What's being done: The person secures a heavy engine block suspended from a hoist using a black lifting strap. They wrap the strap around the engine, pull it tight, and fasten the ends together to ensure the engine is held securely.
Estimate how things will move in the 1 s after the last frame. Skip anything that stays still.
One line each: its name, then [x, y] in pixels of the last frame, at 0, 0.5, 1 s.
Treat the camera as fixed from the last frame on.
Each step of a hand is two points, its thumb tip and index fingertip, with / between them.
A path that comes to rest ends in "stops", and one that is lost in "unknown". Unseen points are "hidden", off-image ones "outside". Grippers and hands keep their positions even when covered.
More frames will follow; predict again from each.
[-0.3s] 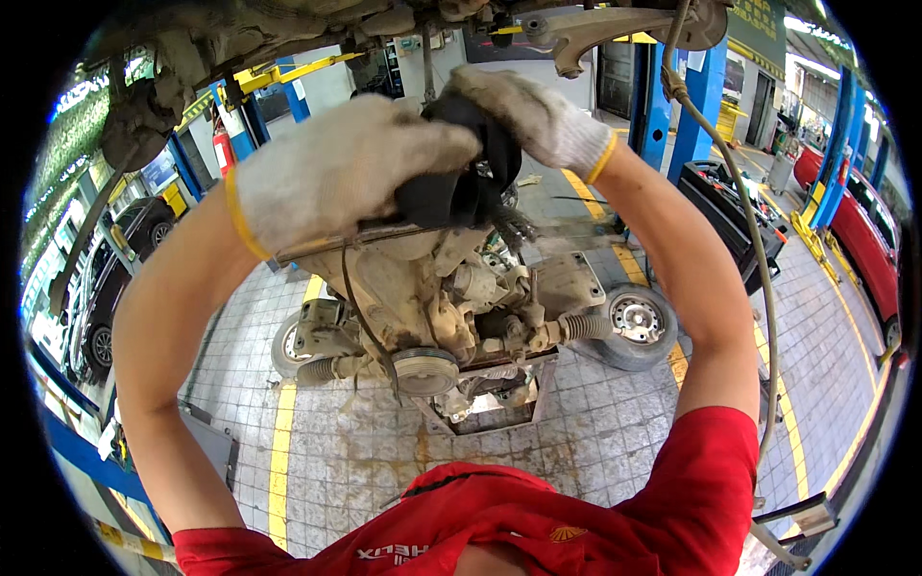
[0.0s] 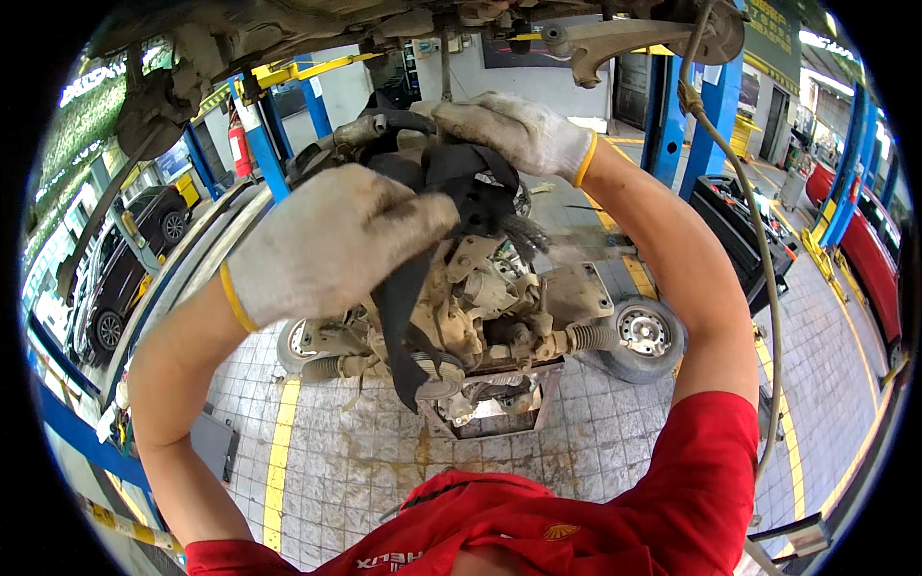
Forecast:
black lifting strap: [468, 194] [480, 217] [502, 219]
left hand: [445, 211]/[388, 247] [476, 349]/[440, 366] [277, 146]/[273, 124]
right hand: [461, 132]/[430, 117] [492, 94]/[474, 79] [504, 142]/[474, 118]

